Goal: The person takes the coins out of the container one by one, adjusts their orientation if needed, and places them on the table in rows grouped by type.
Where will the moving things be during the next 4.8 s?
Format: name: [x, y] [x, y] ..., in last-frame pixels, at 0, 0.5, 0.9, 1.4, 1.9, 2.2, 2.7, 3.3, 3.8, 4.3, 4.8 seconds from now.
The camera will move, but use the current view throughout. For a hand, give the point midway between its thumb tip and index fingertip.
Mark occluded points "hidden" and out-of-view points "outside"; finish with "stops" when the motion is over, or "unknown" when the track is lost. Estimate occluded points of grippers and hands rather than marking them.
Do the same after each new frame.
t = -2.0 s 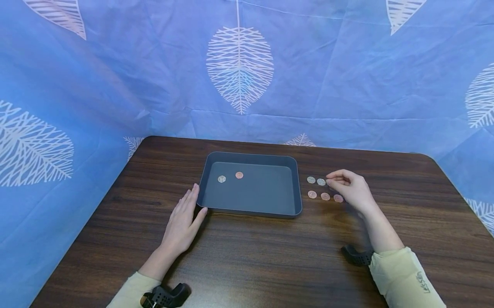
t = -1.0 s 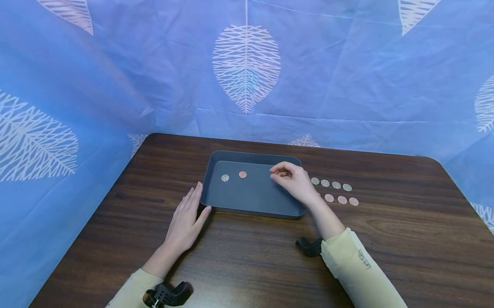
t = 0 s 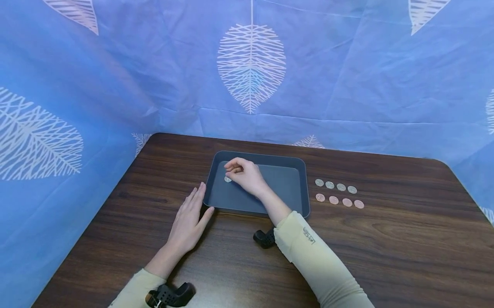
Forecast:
silver coin: [228, 179] [228, 179] [228, 180] [227, 184] [227, 186] [226, 186] [228, 186] [238, 180] [272, 173] [298, 174] [323, 178]
right hand: [231, 171] [232, 175] [232, 178] [233, 181] [234, 184] [232, 186] [234, 186] [244, 177] [278, 170] [305, 171] [331, 176]

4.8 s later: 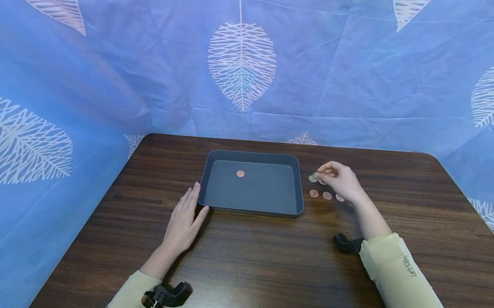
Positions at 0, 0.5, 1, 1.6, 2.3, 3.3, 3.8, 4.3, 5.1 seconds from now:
silver coin: [316, 175] [342, 179] [354, 183] [357, 185] stops
right hand: [324, 173] [349, 176] [362, 179] [365, 183] [361, 179] [291, 161] [264, 162] [248, 163] [244, 169]

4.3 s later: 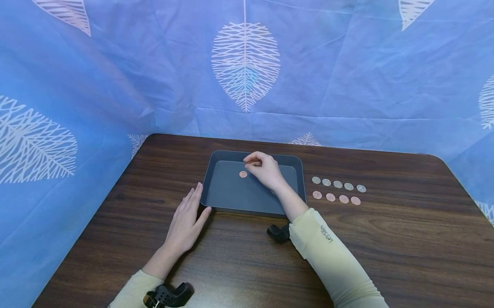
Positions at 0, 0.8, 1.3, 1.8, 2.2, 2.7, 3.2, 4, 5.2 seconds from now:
copper coin: [243, 175] [243, 174] [243, 175] [242, 176] [244, 176] [248, 174] [280, 173] [346, 184] [368, 199]
right hand: [251, 164] [247, 169] [246, 172] [247, 175] [249, 175] [252, 171] [285, 170] [353, 180] [376, 195]

